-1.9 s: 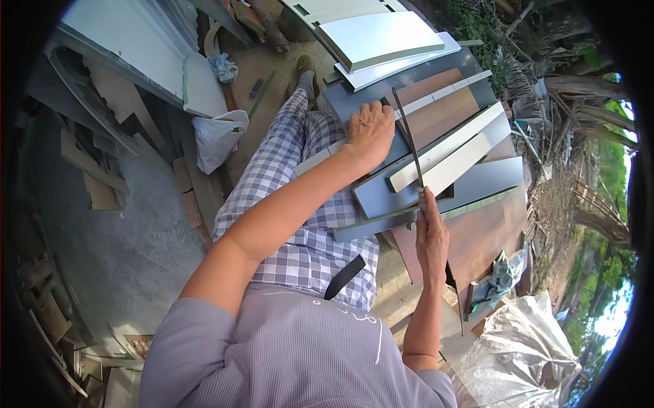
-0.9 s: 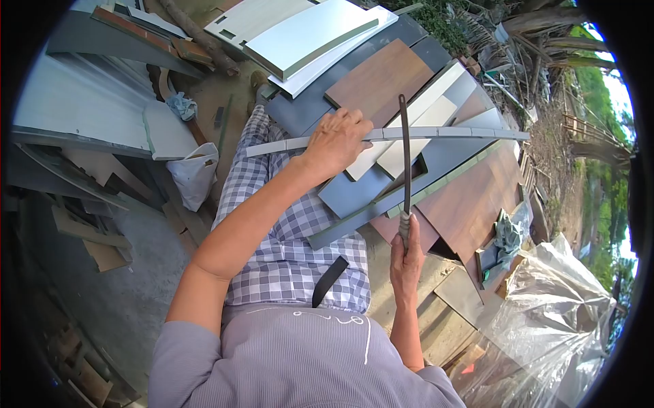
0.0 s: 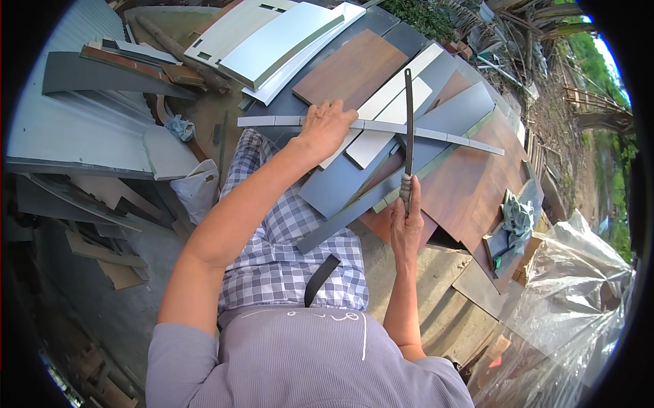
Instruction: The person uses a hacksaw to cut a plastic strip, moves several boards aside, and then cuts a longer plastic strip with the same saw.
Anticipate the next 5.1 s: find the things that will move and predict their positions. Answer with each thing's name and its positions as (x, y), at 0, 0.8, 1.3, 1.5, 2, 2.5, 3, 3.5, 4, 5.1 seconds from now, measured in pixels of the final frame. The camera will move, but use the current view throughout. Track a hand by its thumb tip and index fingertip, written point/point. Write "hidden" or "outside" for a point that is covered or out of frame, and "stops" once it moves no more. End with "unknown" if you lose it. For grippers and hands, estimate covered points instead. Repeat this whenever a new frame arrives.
hacksaw blade with wrapped handle: (410, 143) (381, 165) (382, 168) (379, 151) (380, 142) (376, 130) (380, 137) (384, 169) (380, 154) (379, 143)
left hand: (344, 130)/(350, 120) (362, 134)/(363, 131) (360, 134)/(362, 132) (359, 134)/(362, 131) (359, 134)/(361, 131) (359, 134)/(361, 132) (360, 137)/(363, 134) (358, 136)/(361, 131) (343, 139)/(343, 130) (339, 137)/(339, 131)
right hand: (397, 202)/(412, 179) (376, 225)/(388, 197) (375, 229)/(388, 202) (375, 211)/(386, 183) (379, 200)/(391, 168) (375, 185)/(386, 154) (375, 199)/(388, 169) (376, 235)/(390, 206) (375, 216)/(388, 186) (375, 207)/(388, 173)

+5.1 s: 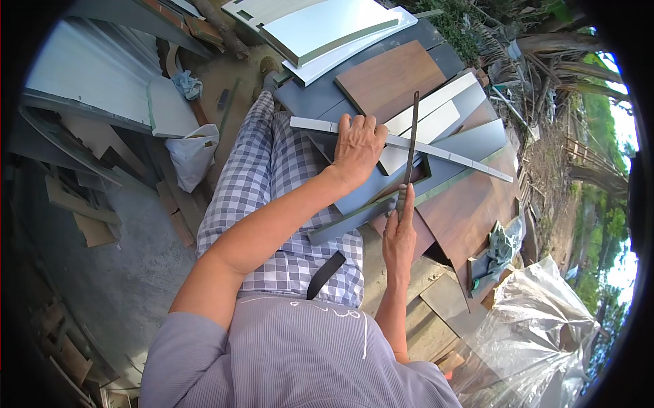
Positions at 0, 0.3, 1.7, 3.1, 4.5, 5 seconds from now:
hacksaw blade with wrapped handle: (412, 155) (408, 173) (410, 155) (409, 163) (408, 171) (408, 170)
right hand: (393, 214)/(413, 186) (387, 231)/(409, 206) (393, 214)/(410, 186) (391, 220)/(410, 194) (392, 229)/(411, 202) (392, 228)/(410, 201)

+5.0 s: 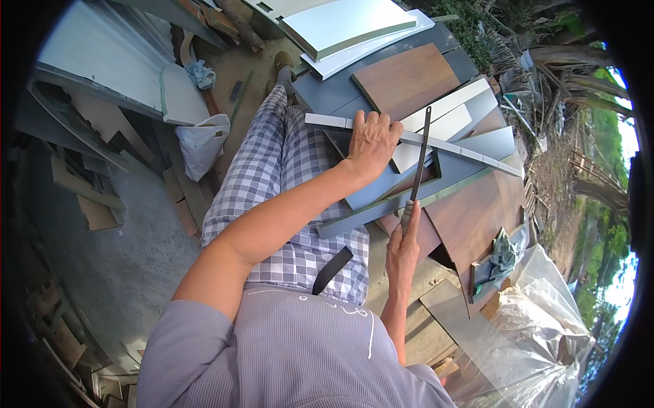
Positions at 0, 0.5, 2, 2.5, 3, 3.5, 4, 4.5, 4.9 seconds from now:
long grey marked plastic strip: (413, 138) (413, 137) (411, 133) (411, 133) (411, 132) (411, 132) (410, 132) (408, 129) (404, 126)
hacksaw blade with wrapped handle: (420, 169) (420, 170) (418, 167) (419, 163) (419, 160) (419, 156) (420, 153) (417, 146) (418, 130)
right hand: (401, 226)/(421, 200) (401, 228)/(420, 201) (399, 224)/(419, 198) (399, 221)/(419, 194) (400, 217)/(419, 192) (400, 215)/(420, 188) (401, 210)/(421, 183) (402, 202)/(422, 174) (404, 187)/(423, 160)

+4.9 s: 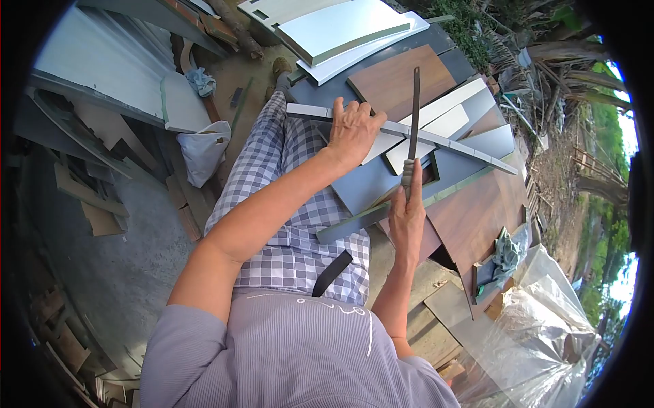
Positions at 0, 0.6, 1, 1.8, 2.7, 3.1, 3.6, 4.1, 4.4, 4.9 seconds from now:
long grey marked plastic strip: (400, 129) (399, 116) stops
hacksaw blade with wrapped handle: (414, 132) (438, 163) (434, 160) (429, 173) (433, 141) (426, 174) (435, 129) (453, 187) (452, 170) (449, 169)
left hand: (372, 125)/(376, 123) (387, 122)/(387, 108) (420, 128)/(422, 122) (419, 125)/(423, 122) (419, 124)/(421, 121) (420, 124)/(422, 121) (418, 124)/(422, 121) (417, 123)/(421, 120) (406, 121)/(411, 116) (436, 144)/(438, 134)
right hand: (401, 189)/(420, 162) (418, 216)/(439, 193) (415, 215)/(435, 191) (409, 227)/(428, 202) (415, 193)/(433, 168) (406, 229)/(423, 203) (424, 175)/(442, 149) (422, 238)/(445, 219) (429, 217)/(449, 197) (426, 216)/(445, 194)

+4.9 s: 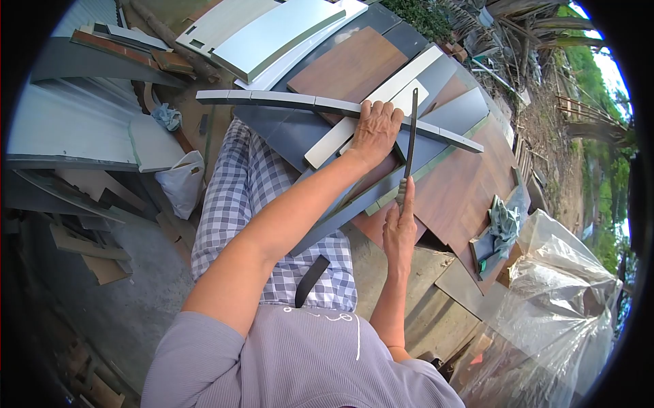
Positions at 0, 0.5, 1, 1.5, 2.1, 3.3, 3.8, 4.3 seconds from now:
hacksaw blade with wrapped handle: (411, 151) (411, 131) (411, 113) (405, 158) (404, 158) (412, 120) (409, 128) (404, 157)
right hand: (396, 206)/(413, 179) (397, 183)/(414, 155) (401, 164)/(415, 135) (388, 215)/(406, 186) (389, 212)/(405, 184) (398, 172)/(415, 144) (394, 181)/(410, 151) (387, 214)/(403, 185)

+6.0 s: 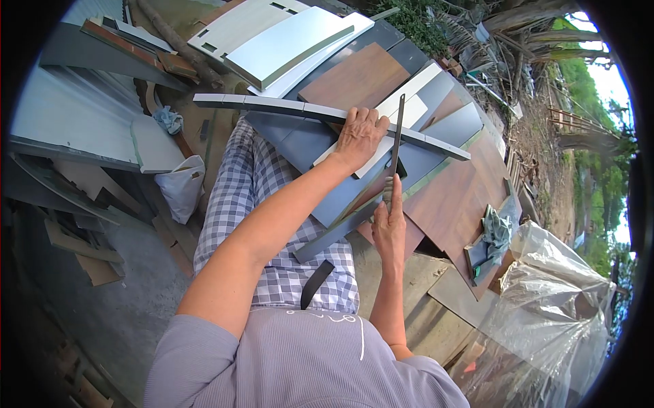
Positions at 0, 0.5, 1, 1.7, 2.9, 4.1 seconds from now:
hacksaw blade with wrapped handle: (395, 153) (392, 149) (393, 150) (417, 164) (415, 170) (417, 139)
left hand: (377, 129)/(381, 125) (375, 129)/(375, 124) (373, 131)/(378, 123) (383, 140)/(385, 122) (409, 148)/(406, 137) (402, 138)/(400, 131)
right hand: (382, 205)/(398, 177) (380, 202)/(396, 173) (379, 200)/(396, 172) (400, 214)/(420, 192) (392, 222)/(412, 199) (405, 187)/(420, 164)

